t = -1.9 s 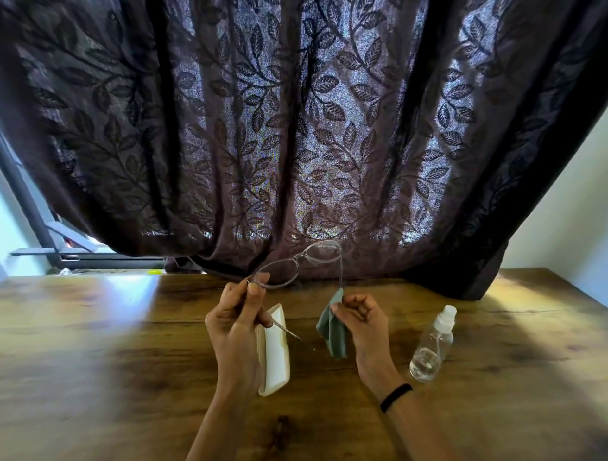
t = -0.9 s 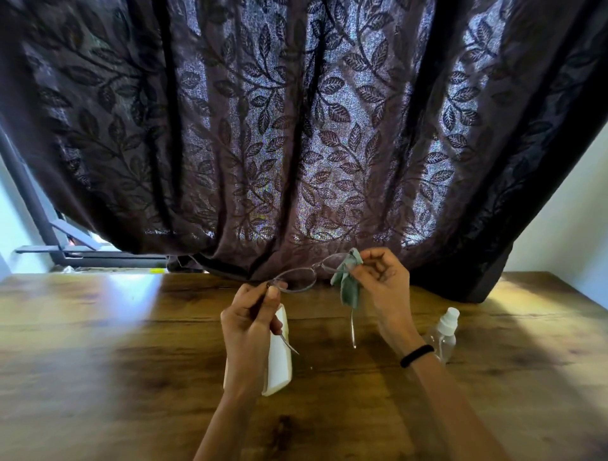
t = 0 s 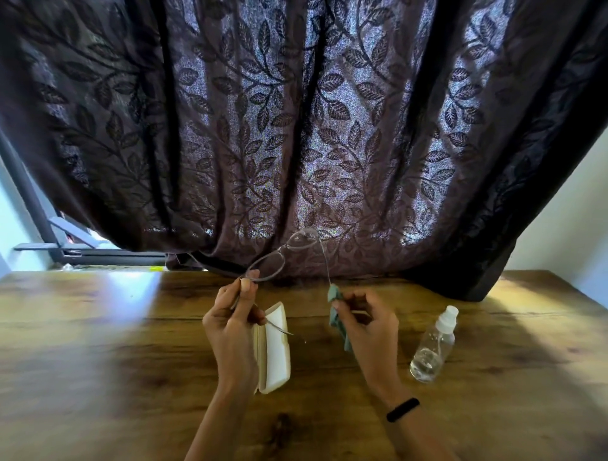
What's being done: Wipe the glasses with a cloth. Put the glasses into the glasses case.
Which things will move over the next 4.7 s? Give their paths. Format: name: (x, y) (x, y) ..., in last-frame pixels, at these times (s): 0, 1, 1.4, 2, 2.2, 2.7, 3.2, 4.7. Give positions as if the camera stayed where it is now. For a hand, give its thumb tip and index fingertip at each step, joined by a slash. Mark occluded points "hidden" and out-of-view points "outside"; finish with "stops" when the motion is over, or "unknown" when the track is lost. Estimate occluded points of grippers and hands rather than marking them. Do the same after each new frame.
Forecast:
clear-framed eyeglasses: (284, 250) (289, 252) (291, 249) (301, 255) (290, 250) (296, 255) (330, 289) (323, 326)
green cleaning cloth: (337, 314) (302, 330) (314, 334) (280, 314) (300, 338) (351, 368) stops
left hand: (251, 282)/(261, 277) (262, 285)/(275, 276) (256, 284)/(270, 276) (266, 287)/(279, 282) (253, 284)/(266, 281) (254, 285)/(265, 279) (274, 299)/(290, 286) (288, 334)/(301, 322)
right hand: (334, 303)/(338, 299) (287, 334)/(289, 330) (303, 338)/(304, 331) (276, 316)/(282, 318) (292, 340)/(293, 339) (340, 362)/(342, 351) (390, 267)/(366, 287) (358, 308)/(359, 298)

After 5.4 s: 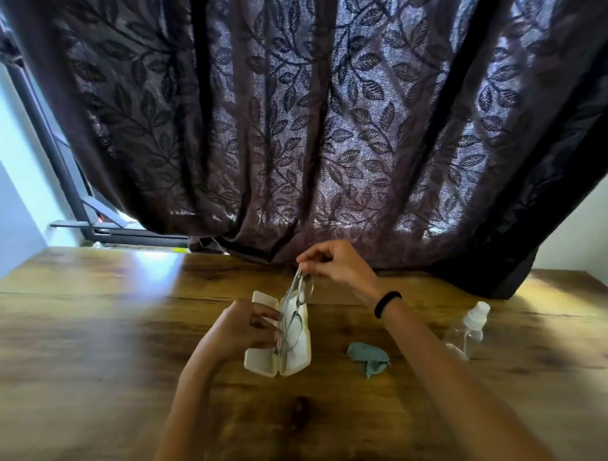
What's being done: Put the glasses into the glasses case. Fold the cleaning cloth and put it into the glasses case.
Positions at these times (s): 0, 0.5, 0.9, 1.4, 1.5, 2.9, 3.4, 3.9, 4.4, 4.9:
clear-framed eyeglasses: (296, 309) (293, 325) (294, 326) (296, 332) (296, 332) (290, 330) (284, 327) stops
green cleaning cloth: (369, 356) (369, 356) (369, 356) (369, 356) (369, 356) (369, 356) (370, 357) (349, 338) (354, 322) (364, 340)
left hand: (277, 339)/(282, 320) (283, 352)/(283, 335) (278, 336)/(283, 328) (286, 332)/(288, 326) (285, 330)/(288, 323) (285, 303)/(294, 306) (350, 331)/(352, 317) (350, 324)/(346, 307) (336, 308)/(336, 308) (354, 310)/(359, 305)
right hand: (298, 267)/(298, 262) (279, 283)/(283, 284) (279, 288)/(283, 288) (284, 296)/(288, 297) (284, 295)/(288, 297) (351, 305)/(348, 306) (373, 349)/(371, 341) (366, 317)/(361, 321) (378, 301)/(368, 310) (361, 309)/(358, 309)

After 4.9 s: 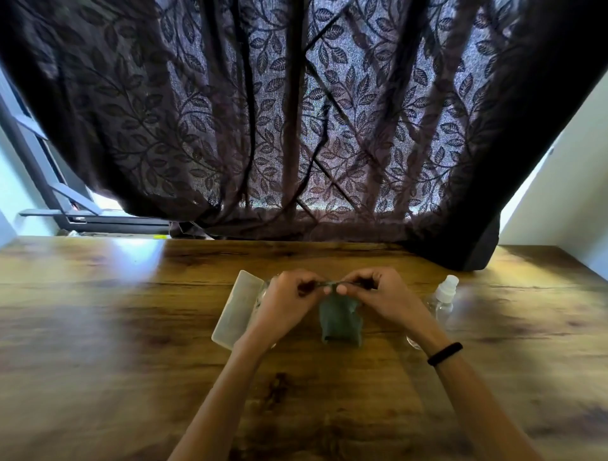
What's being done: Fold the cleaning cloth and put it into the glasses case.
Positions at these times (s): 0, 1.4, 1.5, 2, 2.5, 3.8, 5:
green cleaning cloth: (340, 317) (327, 337) (327, 336) (324, 334) (321, 331) (325, 327) (266, 311)
translucent white glasses case: (245, 310) (245, 310) (245, 310) (245, 310) (245, 310) (245, 310) (259, 317)
left hand: (330, 288)/(334, 283) (313, 316)/(313, 312) (312, 317)/(309, 308) (326, 354)/(328, 327) (319, 341)/(318, 328) (315, 323)/(315, 310) (263, 313)/(237, 264)
right hand: (336, 287)/(333, 287) (327, 309)/(325, 310) (326, 309)/(323, 309) (337, 352)/(331, 337) (342, 337)/(334, 330) (330, 315)/(332, 316) (253, 286)/(256, 285)

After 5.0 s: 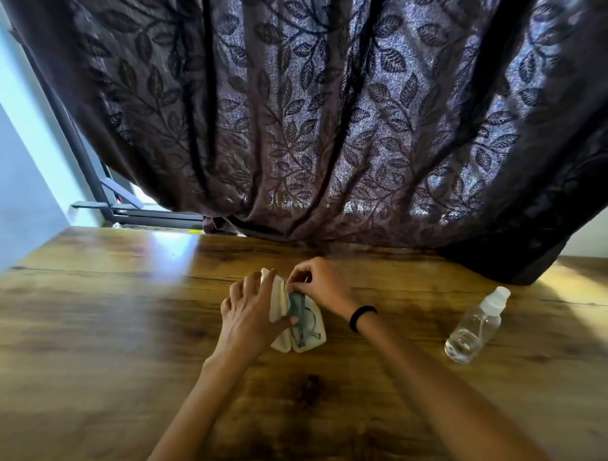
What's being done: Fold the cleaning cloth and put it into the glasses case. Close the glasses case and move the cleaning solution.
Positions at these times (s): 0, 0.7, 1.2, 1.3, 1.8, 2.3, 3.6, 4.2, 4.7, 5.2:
green cleaning cloth: (298, 311) (311, 307) (313, 308) (314, 311) hidden hidden hidden hidden hidden hidden
translucent white glasses case: (293, 317) (306, 311) (309, 313) (308, 313) (313, 313) (306, 303) (301, 303) stops
clear spray bottle with white top: (476, 328) (476, 328) (476, 328) (476, 328) (476, 328) (476, 328) (476, 328) (481, 327) (368, 257) (328, 242)
left hand: (296, 314)/(272, 262) (288, 283)/(283, 264) (304, 284)/(298, 265) (310, 288)/(302, 268) (330, 305)/(311, 269) (313, 296)/(291, 255) (414, 299)/(404, 262) (500, 333)/(484, 299) (381, 264)/(367, 237) (336, 250)/(327, 225)
right hand: (287, 285)/(289, 284) (317, 295)/(319, 288) (314, 300)/(317, 284) (315, 299)/(313, 284) (331, 295)/(329, 285) (305, 291)/(316, 280) (417, 265)/(418, 252) (478, 276)/(477, 267) (400, 251)/(402, 237) (334, 265)/(335, 252)

